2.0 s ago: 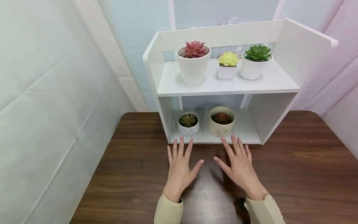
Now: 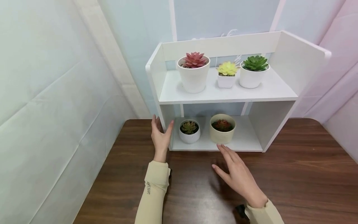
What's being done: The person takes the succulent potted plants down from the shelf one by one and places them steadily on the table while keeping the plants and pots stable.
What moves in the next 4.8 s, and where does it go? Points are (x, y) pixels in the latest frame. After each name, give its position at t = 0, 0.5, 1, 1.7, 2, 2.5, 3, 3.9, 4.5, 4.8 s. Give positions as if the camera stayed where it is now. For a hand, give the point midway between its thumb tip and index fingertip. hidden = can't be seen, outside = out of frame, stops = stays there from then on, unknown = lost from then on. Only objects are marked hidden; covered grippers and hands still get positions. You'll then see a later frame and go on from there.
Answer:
right hand: (219, 157) (214, 155) (213, 152) (220, 136) (224, 126) (222, 105) (214, 85) (202, 73) (199, 71) (199, 71)

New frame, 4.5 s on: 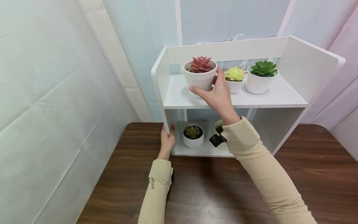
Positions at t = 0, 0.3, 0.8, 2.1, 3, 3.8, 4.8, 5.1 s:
red succulent in round white pot: (200, 77) (200, 77) (200, 77) (205, 80) (208, 94) (207, 116) (203, 141) (201, 147)
right hand: (205, 75) (206, 76) (206, 76) (209, 80) (212, 95) (211, 119) (208, 145) (206, 150)

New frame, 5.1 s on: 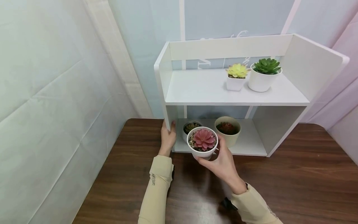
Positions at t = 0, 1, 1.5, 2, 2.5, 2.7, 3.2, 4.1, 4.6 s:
red succulent in round white pot: (202, 144) (195, 159) (192, 162) stops
right hand: (207, 147) (200, 162) (199, 166) (198, 166) (198, 167) (198, 167) (199, 167) (207, 157) (221, 138)

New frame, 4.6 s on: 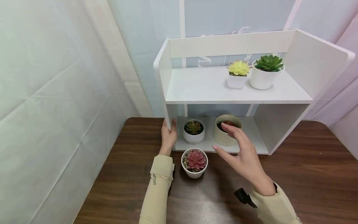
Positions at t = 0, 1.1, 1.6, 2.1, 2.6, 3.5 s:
right hand: (222, 137) (240, 105) (240, 98) (243, 92) (243, 87) (240, 78)

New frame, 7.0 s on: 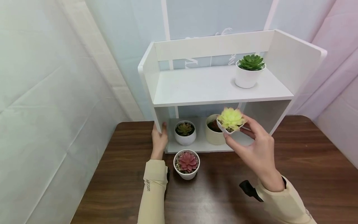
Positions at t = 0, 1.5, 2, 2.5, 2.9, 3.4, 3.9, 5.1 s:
yellow-green succulent in small square white pot: (230, 121) (220, 154) (219, 158) (216, 162) stops
right hand: (236, 125) (226, 157) (223, 161) (222, 165) (221, 167) stops

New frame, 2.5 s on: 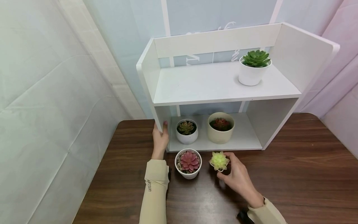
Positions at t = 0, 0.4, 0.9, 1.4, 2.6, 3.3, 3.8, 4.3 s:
right hand: (224, 165) (223, 167) (223, 168) (223, 168) (225, 168) (225, 167) (225, 163) (232, 157)

